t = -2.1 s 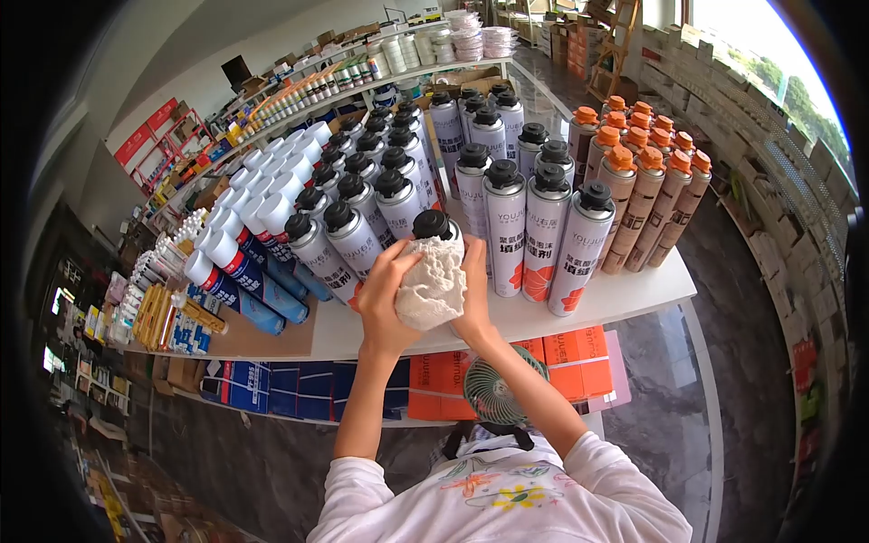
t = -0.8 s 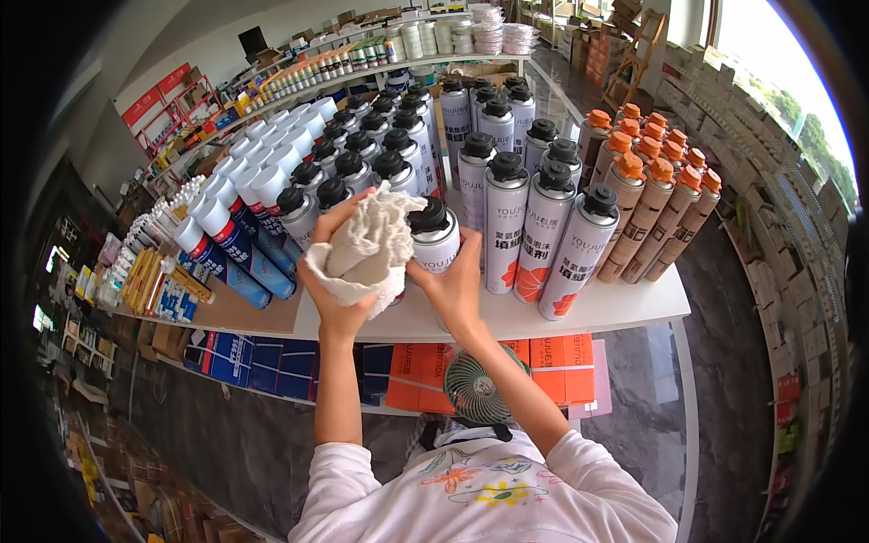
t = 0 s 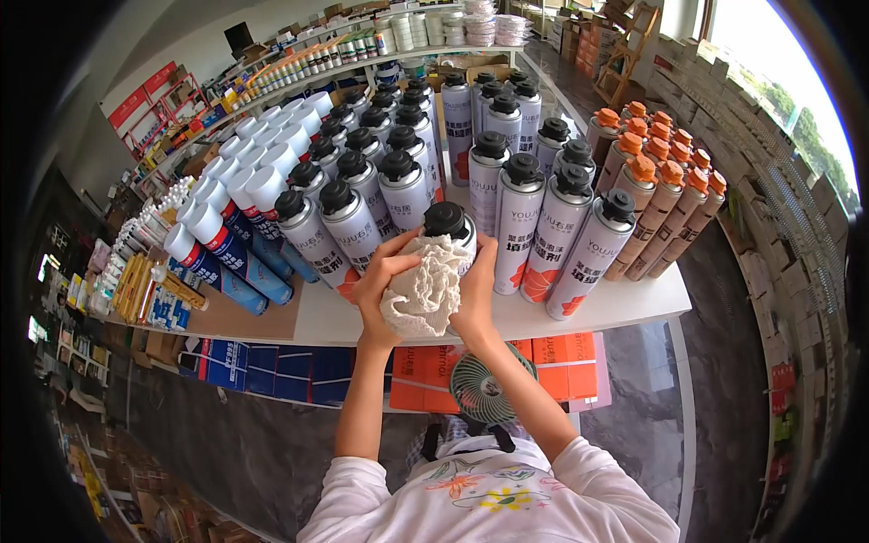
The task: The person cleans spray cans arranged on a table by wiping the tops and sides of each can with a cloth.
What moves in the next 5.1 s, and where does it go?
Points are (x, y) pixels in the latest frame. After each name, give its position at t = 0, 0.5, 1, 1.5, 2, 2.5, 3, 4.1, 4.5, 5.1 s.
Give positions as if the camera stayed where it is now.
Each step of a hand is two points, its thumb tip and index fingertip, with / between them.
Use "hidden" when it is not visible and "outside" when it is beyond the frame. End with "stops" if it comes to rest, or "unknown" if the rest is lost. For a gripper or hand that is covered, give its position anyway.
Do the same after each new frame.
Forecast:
off-white cloth: (425, 286) (372, 285) (383, 302) (404, 336) (407, 377) (393, 314) (447, 309) (440, 324) (419, 320) (428, 309)
white spray can with black cap: (452, 247) (450, 265) (442, 270) (442, 270) (442, 270) (442, 270) (458, 262) (440, 259) stops
left hand: (438, 283)/(418, 257) (371, 290)/(365, 263) (379, 307)/(381, 283) (334, 367)/(332, 288) (418, 407)/(416, 324) (401, 322)/(383, 292) (436, 314)/(446, 297) (439, 336)/(445, 314) (413, 331)/(419, 309) (421, 318)/(426, 299)
right hand: (420, 268)/(467, 235) (425, 268)/(473, 236) (405, 352)/(441, 303) (428, 361)/(443, 329) (426, 395)/(412, 360) (432, 247)/(426, 205) (454, 224)/(453, 200) (426, 207)/(445, 198) (444, 223)/(423, 187) (439, 225)/(445, 184)

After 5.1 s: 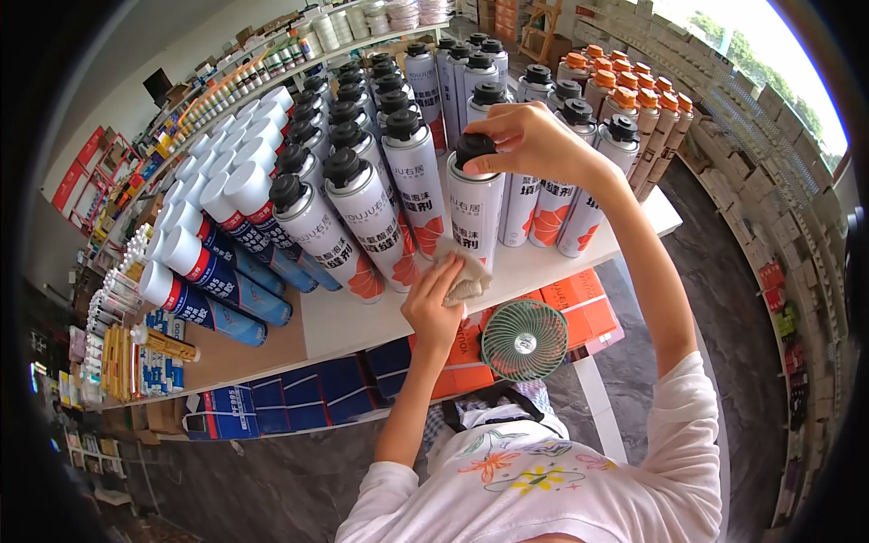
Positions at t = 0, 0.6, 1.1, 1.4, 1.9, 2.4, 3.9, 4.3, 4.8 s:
off-white cloth: (462, 273) (473, 270) (451, 266) (430, 282) (444, 253) (494, 266) (486, 236) (487, 280) (465, 277)
white spray can with black cap: (474, 206) (476, 207) (461, 222) (461, 227) (463, 220) (463, 209) (471, 194) (474, 209) (474, 211)
left hand: (453, 286)/(459, 261) (465, 278)/(472, 256) (448, 270)/(447, 250) (424, 289)/(423, 268) (431, 261)/(436, 231) (484, 283)/(496, 255) (483, 248)/(492, 221) (480, 289)/(490, 268) (459, 286)/(466, 263)
right hand: (472, 170)/(464, 131) (463, 165)/(489, 148) (440, 171)/(481, 166) (444, 177)/(476, 145) (471, 184)/(433, 150) (462, 173)/(442, 141) (457, 171)/(489, 158) (458, 171)/(477, 146) (486, 172)/(452, 133)

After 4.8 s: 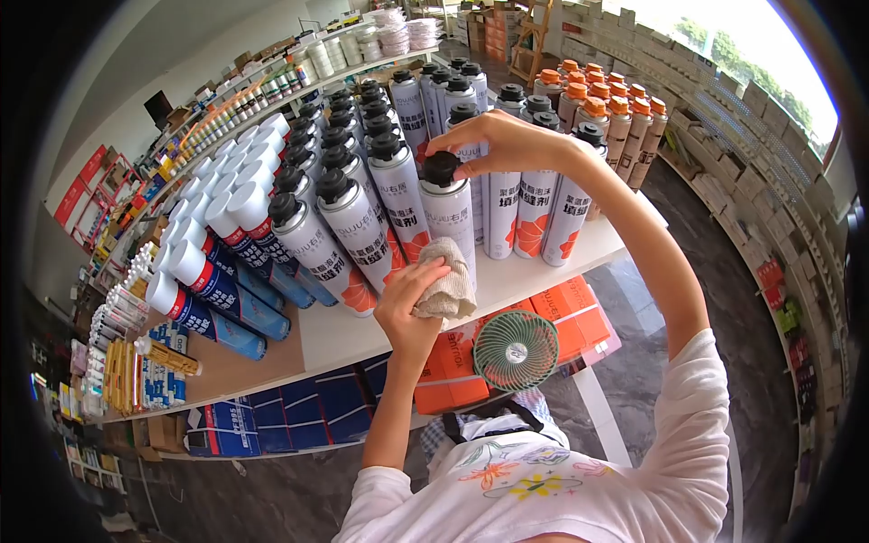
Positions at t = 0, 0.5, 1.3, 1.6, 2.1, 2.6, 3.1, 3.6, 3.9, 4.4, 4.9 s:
off-white cloth: (444, 281) (450, 240) (458, 271) (452, 247) (451, 290) (438, 217) (454, 239) (457, 267) (467, 270) (466, 265) (479, 283)
white spray can with black cap: (449, 220) (454, 229) (451, 215) (448, 220) (446, 215) (451, 213) (450, 206) (453, 210) (464, 207) stops
left hand: (440, 290)/(444, 268) (449, 248)/(454, 220) (461, 277)/(460, 258) (455, 256)/(454, 235) (450, 295)/(452, 278) (447, 234)/(447, 205) (467, 249)/(463, 226) (469, 276)/(480, 259) (474, 281)/(485, 263) (461, 280)/(474, 257) (494, 290)/(504, 277)
right hand: (458, 184)/(427, 151) (452, 192)/(421, 163) (436, 177)/(446, 162) (432, 180)/(449, 169) (454, 173)/(421, 133) (455, 185)/(432, 147) (448, 183)/(442, 148) (445, 188)/(447, 146) (448, 185)/(481, 172) (450, 170)/(442, 138) (448, 174)/(440, 148)

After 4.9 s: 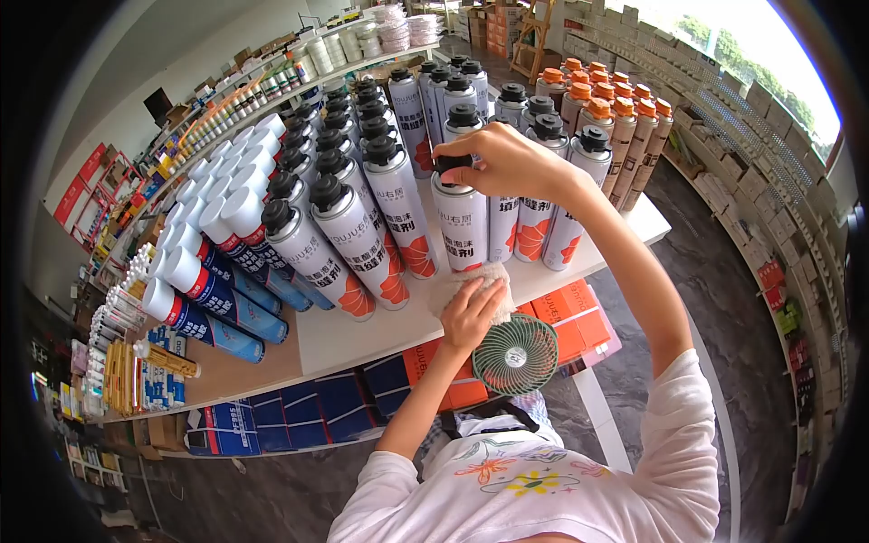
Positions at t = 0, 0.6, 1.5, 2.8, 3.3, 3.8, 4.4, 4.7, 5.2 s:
off-white cloth: (478, 292) (480, 301) (434, 319) (383, 335) stops
white spray can with black cap: (462, 220) (463, 224) (464, 236) (461, 227) (420, 236) (403, 240) stops
left hand: (493, 297)/(504, 284) (491, 306)/(502, 296) (434, 331)/(448, 316) (481, 289)/(448, 256) (454, 290)/(415, 273) (438, 289)/(399, 277) (441, 286)/(403, 279) (440, 285)/(403, 277) (468, 299)/(443, 281)
right hand: (446, 182)/(438, 153) (449, 180)/(445, 159) (448, 175)/(443, 154) (484, 302)/(484, 274) (457, 300)/(454, 275) (448, 300)/(440, 274) (451, 310)/(441, 290) (448, 313)/(440, 288) (471, 304)/(462, 290)

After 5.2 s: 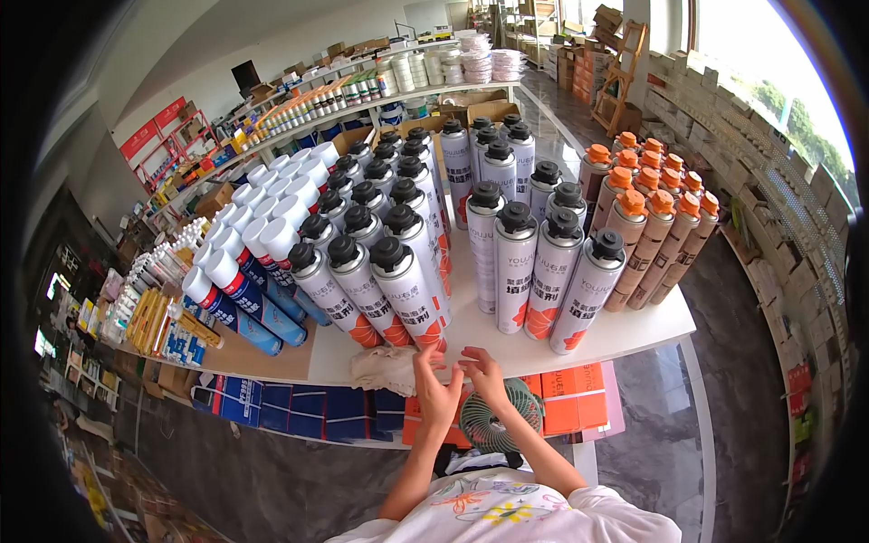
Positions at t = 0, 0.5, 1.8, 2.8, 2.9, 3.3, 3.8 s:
white spray can with black cap: (483, 248) (483, 248) (471, 272) (504, 306) (508, 300) (529, 294) (534, 294)
left hand: (457, 364)/(437, 344) (484, 303)/(460, 266) (490, 299)/(453, 276) (508, 349)/(493, 323) (514, 347)/(499, 319) (529, 345)/(511, 314) (532, 346)/(503, 309)
right hand: (467, 365)/(464, 349) (491, 376)/(487, 365) (498, 373)/(495, 362) (505, 361)/(517, 344) (507, 360)/(521, 342) (523, 356)/(541, 335) (526, 357)/(545, 339)

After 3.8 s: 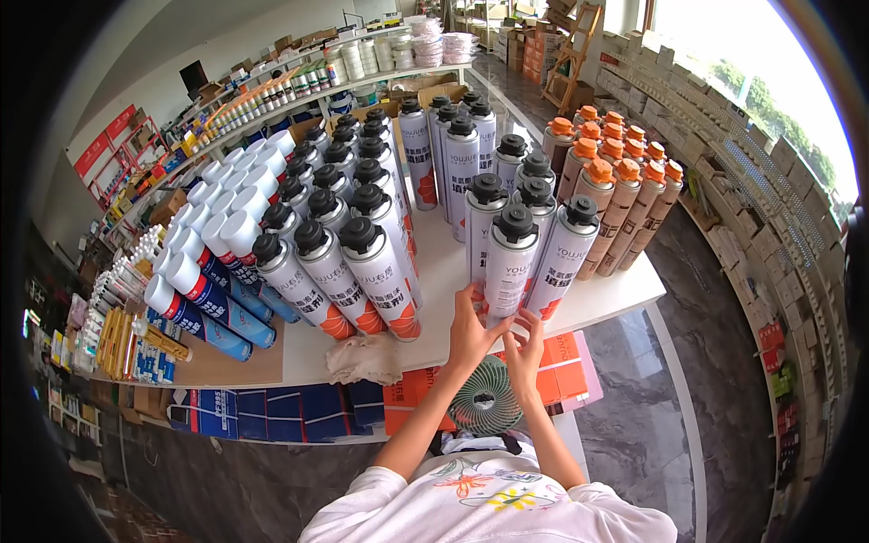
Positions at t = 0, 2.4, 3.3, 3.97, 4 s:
white spray can with black cap: (418, 153) (419, 166) (441, 275) (435, 286) (434, 286)
left hand: (510, 319)/(477, 284) (422, 157)/(410, 128) (438, 263)/(426, 222) (426, 274)/(430, 215) (427, 273)/(432, 212)
right hand: (505, 331)/(522, 311) (436, 308)/(448, 294) (453, 360)/(467, 343) (438, 343)/(455, 322) (437, 344)/(454, 321)

